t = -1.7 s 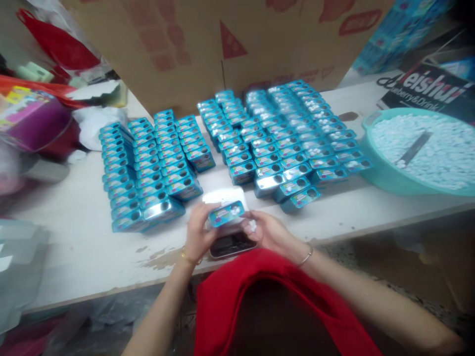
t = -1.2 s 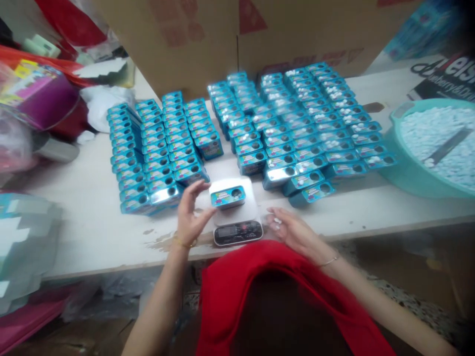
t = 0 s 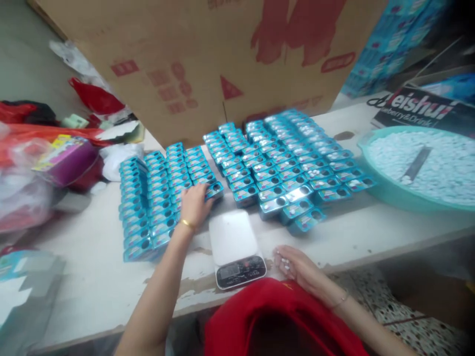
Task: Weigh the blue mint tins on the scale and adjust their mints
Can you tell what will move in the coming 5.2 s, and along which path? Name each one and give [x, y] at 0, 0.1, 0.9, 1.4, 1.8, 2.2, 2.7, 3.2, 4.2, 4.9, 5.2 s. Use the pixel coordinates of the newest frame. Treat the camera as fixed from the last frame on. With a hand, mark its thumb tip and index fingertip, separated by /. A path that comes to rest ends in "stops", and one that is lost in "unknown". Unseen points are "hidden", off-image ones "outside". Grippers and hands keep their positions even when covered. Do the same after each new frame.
blue mint tin: [246, 194] [246, 194] [235, 213] [230, 229] [230, 229] [230, 229] [243, 221] [238, 227] [235, 220] stops
handful of white mints: [284, 263] [285, 263] [286, 264] [280, 260] [274, 250] [278, 249] [258, 238] [256, 242] [285, 249] stops
left hand: [212, 197]/[210, 188] [212, 194]/[210, 185] [235, 220]/[234, 221] [207, 252]/[208, 242] [217, 267]/[222, 255] [227, 244]/[215, 224] [235, 232]/[249, 225] [232, 238]/[245, 232] [225, 229]/[214, 209] [207, 231]/[202, 220] [227, 230]/[221, 214]
right hand: [277, 249]/[276, 254] [277, 248]/[276, 254] [278, 248]/[276, 255] [272, 248]/[273, 254] [267, 239]/[269, 243] [273, 238]/[272, 242] [258, 225]/[255, 224] [253, 227]/[250, 227] [280, 239]/[274, 235] stops

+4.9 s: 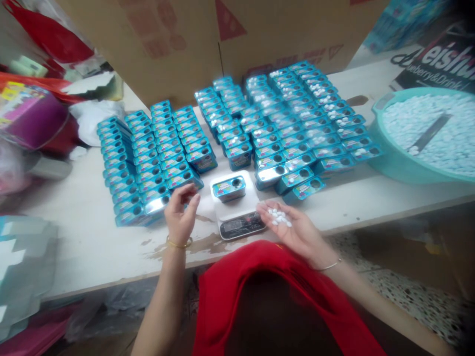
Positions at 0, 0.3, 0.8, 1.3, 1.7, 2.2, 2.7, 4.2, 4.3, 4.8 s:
blue mint tin: [229, 187] [229, 187] [228, 187] [201, 159] [204, 163] stops
blue mint tin: [238, 150] [238, 150] [238, 150] [238, 150] [237, 149] [237, 185] [232, 186] stops
handful of white mints: [280, 217] [277, 217] [267, 216] [270, 215] [271, 216] [275, 220] [286, 235] [265, 197] [265, 196] [269, 201]
left hand: [199, 197]/[193, 187] [220, 197]/[213, 181] [233, 195]/[223, 173] [209, 166]/[204, 154] [242, 155]/[245, 153] [239, 190]/[240, 179] [280, 235]/[282, 230] [255, 197]/[262, 195] [252, 194]/[259, 191] [249, 192]/[255, 186]
right hand: [277, 207]/[270, 203] [274, 207]/[267, 203] [265, 205]/[257, 203] [264, 204]/[258, 202] [266, 205]/[260, 202] [270, 210]/[262, 207] [274, 219]/[271, 217] [261, 181]/[253, 174] [262, 181]/[255, 173] [268, 187]/[259, 182]

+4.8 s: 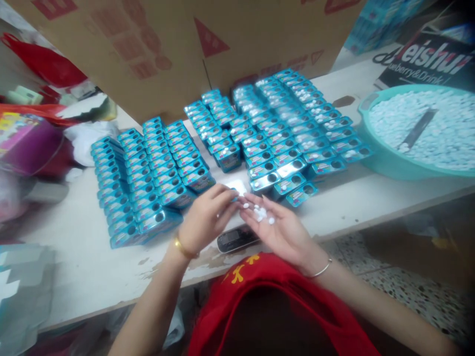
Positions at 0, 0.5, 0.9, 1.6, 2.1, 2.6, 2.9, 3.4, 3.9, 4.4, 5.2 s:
handful of white mints: [261, 214] [263, 229] [269, 226] [271, 238] [272, 246] [280, 239] [286, 236] hidden hidden hidden hidden
left hand: [240, 207]/[245, 200] [254, 228]/[260, 225] [233, 202]/[238, 200] [288, 254]/[287, 253] [261, 233]/[264, 232] [207, 201]/[212, 197] [187, 204]/[190, 201] [205, 203]/[206, 198] [198, 208]/[198, 200] [226, 215]/[215, 184] [189, 201]/[183, 186]
right hand: [260, 199]/[249, 195] [259, 209]/[252, 207] [265, 208]/[250, 207] [278, 233]/[262, 231] [272, 229]/[257, 228] [277, 230]/[274, 224] [284, 228]/[285, 223] [277, 232]/[275, 229] [235, 199]/[226, 175] [279, 220]/[278, 229] [276, 223]/[274, 230]

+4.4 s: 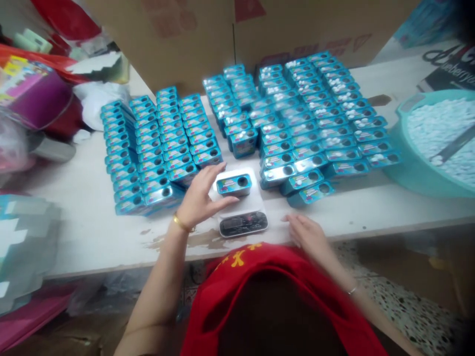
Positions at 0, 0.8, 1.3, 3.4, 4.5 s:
blue mint tin: [213, 81] [213, 81] [213, 81] [197, 47] [234, 186]
left hand: [236, 199]/[229, 165] [201, 179]/[196, 161] [203, 181]/[202, 168] [189, 45]/[190, 51] [193, 193]/[195, 187]
right hand: [289, 213]/[283, 221] [284, 215]/[279, 222] [277, 212]/[270, 217] unknown

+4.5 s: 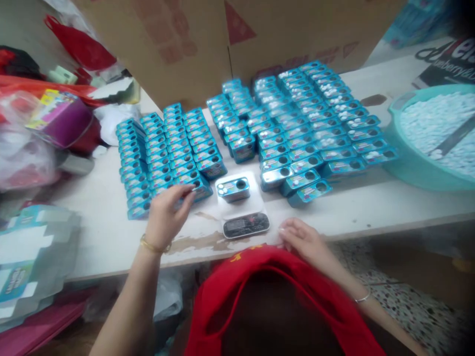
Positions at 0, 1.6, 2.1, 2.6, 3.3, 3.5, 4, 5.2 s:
blue mint tin: [233, 188] [247, 182] [232, 188] [230, 189] [230, 189] [230, 189] [230, 189] [234, 192]
small bunch of white mints: hidden hidden hidden [361, 135] [244, 178] [266, 182] [267, 200] [258, 207]
left hand: [196, 196]/[198, 190] [250, 177]/[251, 179] [230, 198]/[229, 179] [204, 211]/[203, 202] [206, 224]/[207, 219] [206, 224]/[207, 219] [207, 223]/[208, 218] [231, 200]/[229, 186]

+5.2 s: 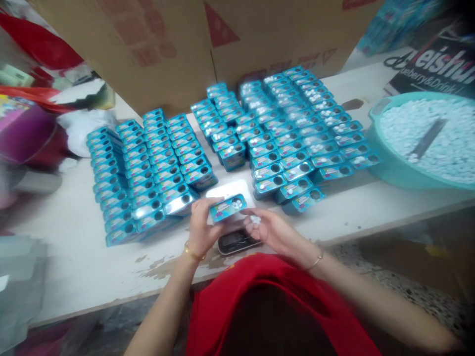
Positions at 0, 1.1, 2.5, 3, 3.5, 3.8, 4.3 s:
blue mint tin: [228, 208] [180, 206] stops
blue mint tin: [200, 107] [200, 107] [195, 108] [209, 142] [232, 198] [224, 205] [224, 205]
small bunch of white mints: [255, 222] [282, 237] hidden hidden hidden hidden [286, 239]
left hand: [225, 216]/[222, 202] [214, 212]/[207, 198] [203, 101]/[199, 99] unknown
right hand: [252, 211]/[245, 212] [279, 228]/[276, 230] unknown

